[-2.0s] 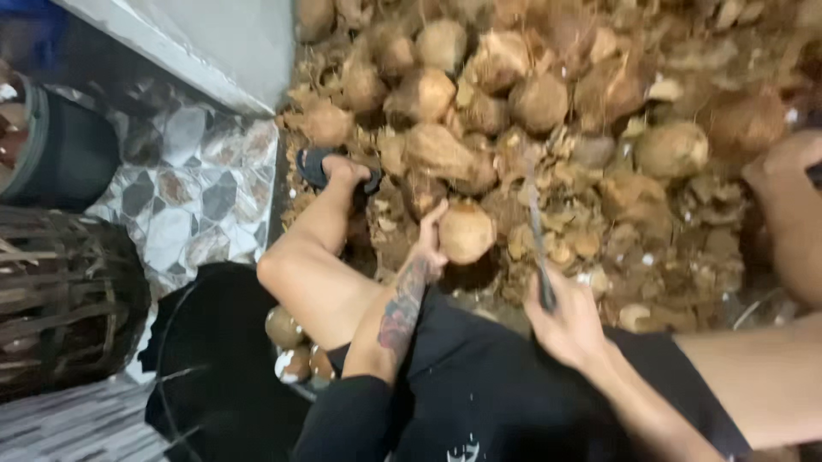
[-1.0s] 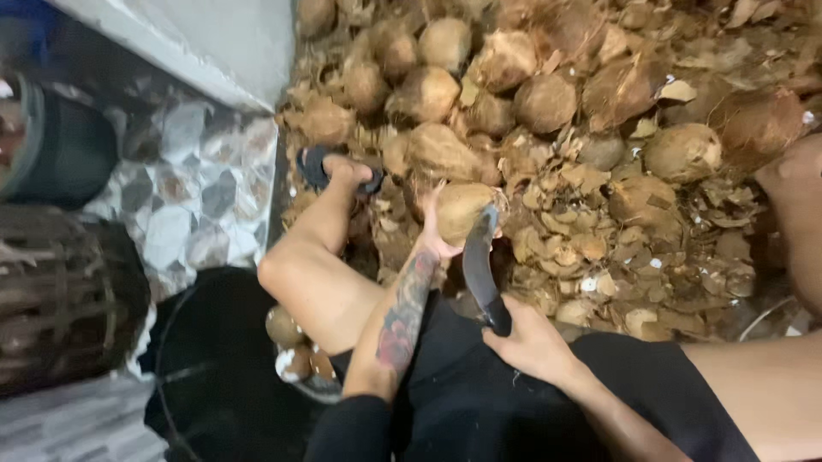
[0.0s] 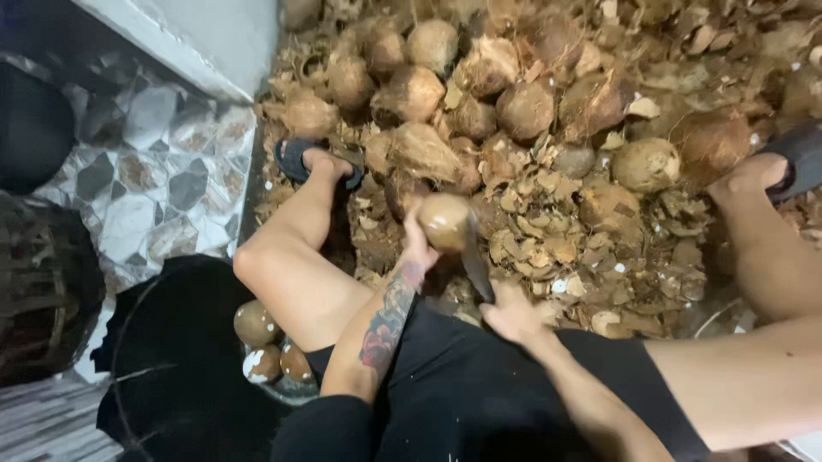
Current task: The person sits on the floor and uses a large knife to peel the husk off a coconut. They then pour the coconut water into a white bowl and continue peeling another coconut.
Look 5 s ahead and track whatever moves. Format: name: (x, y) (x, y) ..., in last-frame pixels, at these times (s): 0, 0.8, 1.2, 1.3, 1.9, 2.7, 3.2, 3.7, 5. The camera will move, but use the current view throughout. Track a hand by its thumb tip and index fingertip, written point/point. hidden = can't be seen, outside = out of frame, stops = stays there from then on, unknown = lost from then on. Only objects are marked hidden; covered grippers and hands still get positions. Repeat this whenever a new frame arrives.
large curved knife: (475, 263) (466, 273) (470, 294) (467, 261) (501, 250) (525, 276) (490, 265) (510, 247) (474, 280)
left hand: (419, 203)/(447, 205) (427, 201)/(446, 207) (406, 197)/(436, 209) (404, 202)/(435, 215) (424, 189)/(443, 191) (428, 194)/(444, 193) (445, 196)/(456, 203) (439, 198)/(447, 199) (433, 193)/(457, 203)
right hand: (489, 315)/(488, 307) (488, 330)/(490, 307) (483, 315)/(493, 309) (484, 316)/(488, 300) (501, 307)/(509, 295) (506, 296)/(512, 305) (502, 316)/(510, 304) (497, 292)/(507, 299) (489, 317)/(502, 292)

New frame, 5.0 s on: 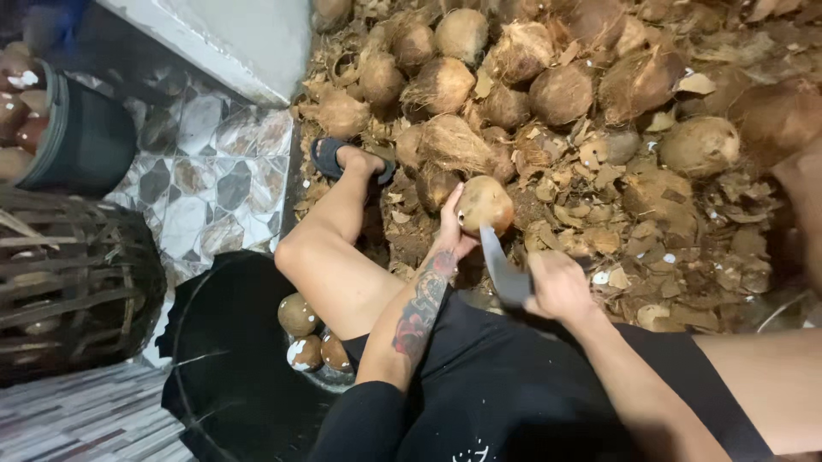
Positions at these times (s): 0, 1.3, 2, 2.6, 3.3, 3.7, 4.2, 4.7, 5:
large curved knife: (503, 272) (542, 250) (516, 266) (519, 246) (547, 253) (528, 258) (521, 234) (518, 243) (538, 255)
left hand: (461, 184)/(486, 195) (457, 183)/(483, 190) (471, 190)/(477, 202) (470, 188)/(485, 194) (466, 188)/(475, 187) (457, 189)/(473, 190) (453, 183)/(469, 187) (453, 185)/(471, 188) (441, 197)/(461, 196)
right hand: (519, 310)/(532, 285) (535, 299)/(540, 297) (520, 298)/(532, 293) (536, 300)/(535, 286) (532, 279)/(538, 274) (524, 289)/(532, 285) (529, 288)/(533, 275) (532, 290)/(534, 273) (541, 303)/(542, 280)

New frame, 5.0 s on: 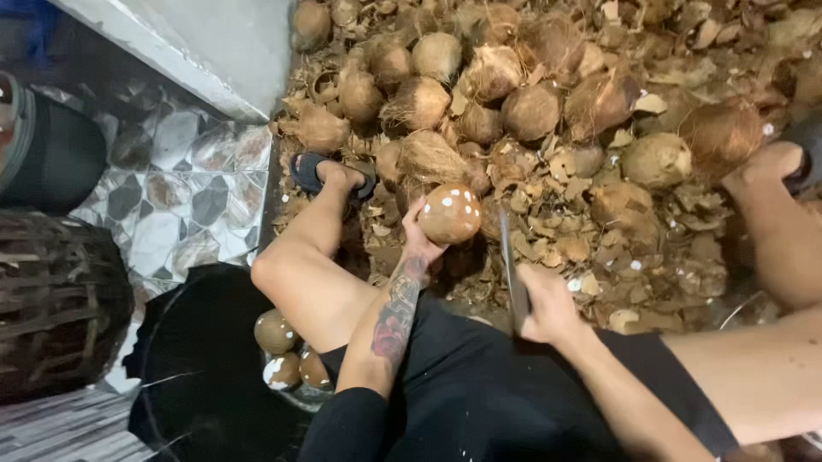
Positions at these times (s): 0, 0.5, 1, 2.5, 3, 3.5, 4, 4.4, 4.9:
large curved knife: (511, 272) (516, 256) (486, 264) (544, 240) (540, 258) stops
smooth shelled coconut with white spots: (450, 214) (444, 228) (453, 232) (455, 233) (312, 104) (169, 341) (257, 329) (247, 326) (246, 316)
left hand: (417, 218)/(437, 217) (417, 214)/(438, 214) (437, 212)/(451, 218) (441, 210)/(451, 219) (279, 113)/(289, 83) (147, 349)/(145, 349) (226, 324)/(249, 341) (215, 328)/(229, 332) (156, 174)/(160, 166)
right hand: (515, 318)/(515, 295) (514, 309)/(520, 298) (505, 313)/(507, 298) (522, 271)/(544, 260) (336, 146)/(340, 110) (202, 319)/(193, 309) (262, 330)/(262, 325) (236, 319)/(231, 319) (356, 108)/(339, 96)

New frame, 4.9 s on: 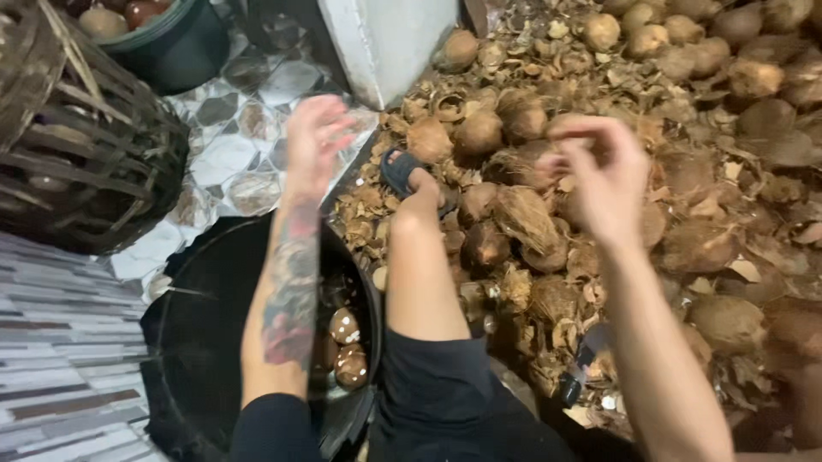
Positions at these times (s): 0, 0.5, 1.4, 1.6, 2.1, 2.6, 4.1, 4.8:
hairy oblong coconut: (527, 221) (531, 228) (574, 258) (610, 277) (565, 307) (535, 336) (570, 323) (602, 333)
tuft of coconut husk fibre: hidden hidden hidden hidden hidden hidden (643, 330) (790, 318)
left hand: (332, 115)/(334, 109) (546, 195)/(497, 198) (575, 228)/(587, 243) (558, 248)/(587, 249) (601, 273)/(590, 300) (589, 246)/(590, 273) (578, 284)/(594, 296) (572, 326)/(614, 313)
right hand: (567, 153)/(562, 137) (688, 330)/(680, 325) (553, 317)/(590, 283) (566, 325)/(569, 309) (638, 296)/(606, 326) (704, 282)/(660, 321) (725, 300)/(661, 321) outside

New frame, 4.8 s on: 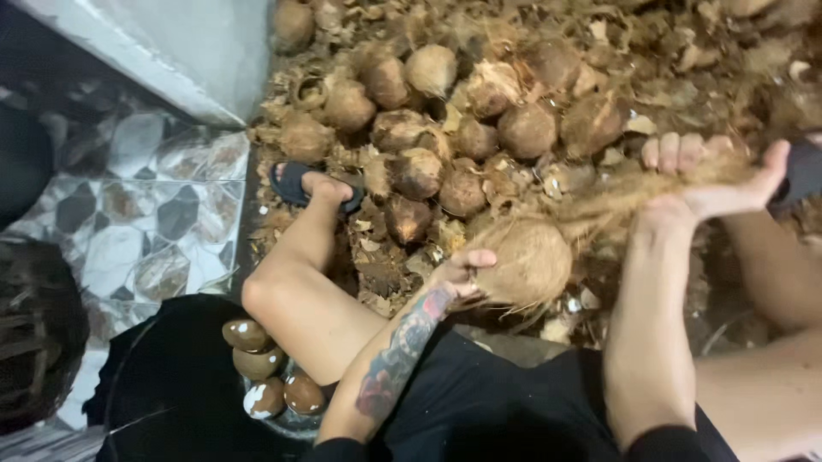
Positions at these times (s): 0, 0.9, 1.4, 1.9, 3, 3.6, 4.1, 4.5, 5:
large curved knife: (537, 299) (537, 299) (537, 299) (537, 299) (537, 299) (540, 277) (568, 301) (650, 321) (535, 291)
hairy oblong coconut: (523, 262) (511, 233) (513, 273) (524, 267) (474, 239) (472, 227) (439, 214) (451, 236) (453, 245)
tuft of coconut husk fibre: (655, 186) (578, 112) (558, 181) (595, 185) (696, 95) hidden hidden hidden hidden
left hand: (485, 278)/(519, 245) (493, 238)/(507, 233) (489, 288)/(509, 249) (510, 256)/(525, 244) (457, 227)/(474, 234) (440, 221)/(457, 212) (401, 206)/(429, 203) (427, 225)/(446, 224) (435, 232)/(448, 232)
right hand: (789, 158)/(715, 176) (650, 112)/(610, 113) (563, 211)/(553, 231) (652, 179)/(623, 187) (692, 114)/(677, 130) (528, 314)/(536, 319) (548, 332)/(550, 322) (532, 384)/(539, 387) (515, 353)/(524, 359)

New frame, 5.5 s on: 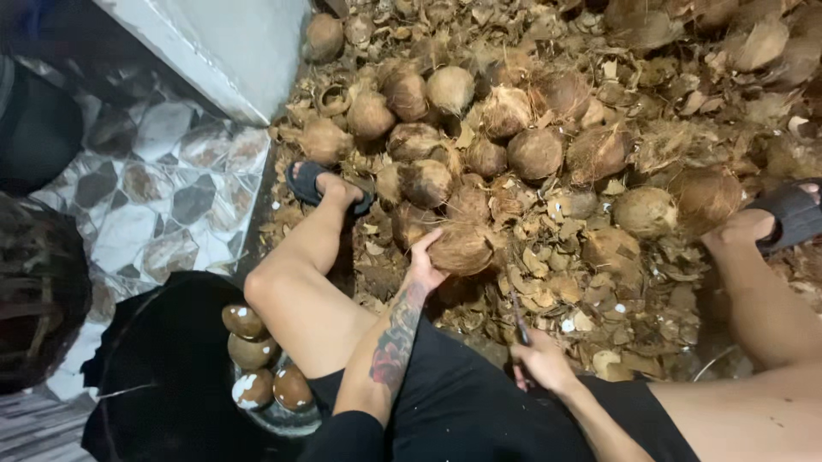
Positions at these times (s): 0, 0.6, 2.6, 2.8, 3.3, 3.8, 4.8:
large curved knife: (520, 321) (503, 304) (508, 300) (510, 299) (476, 293) (512, 300) (548, 313)
hairy oblong coconut: (460, 249) (467, 253) (471, 257) (473, 254) (465, 254) (474, 258) (465, 243)
left hand: (439, 232)/(452, 232) (447, 240)/(461, 241) (450, 236)/(464, 251) (455, 235)/(471, 235) (444, 232)/(467, 241) (453, 242)/(471, 250) (446, 232)/(458, 234)
right hand: (511, 356)/(516, 366) (506, 355)/(509, 366) (507, 356)/(515, 368) (501, 359)/(512, 378) (492, 365)/(494, 363) (516, 360)/(515, 367) (528, 408)/(528, 398)

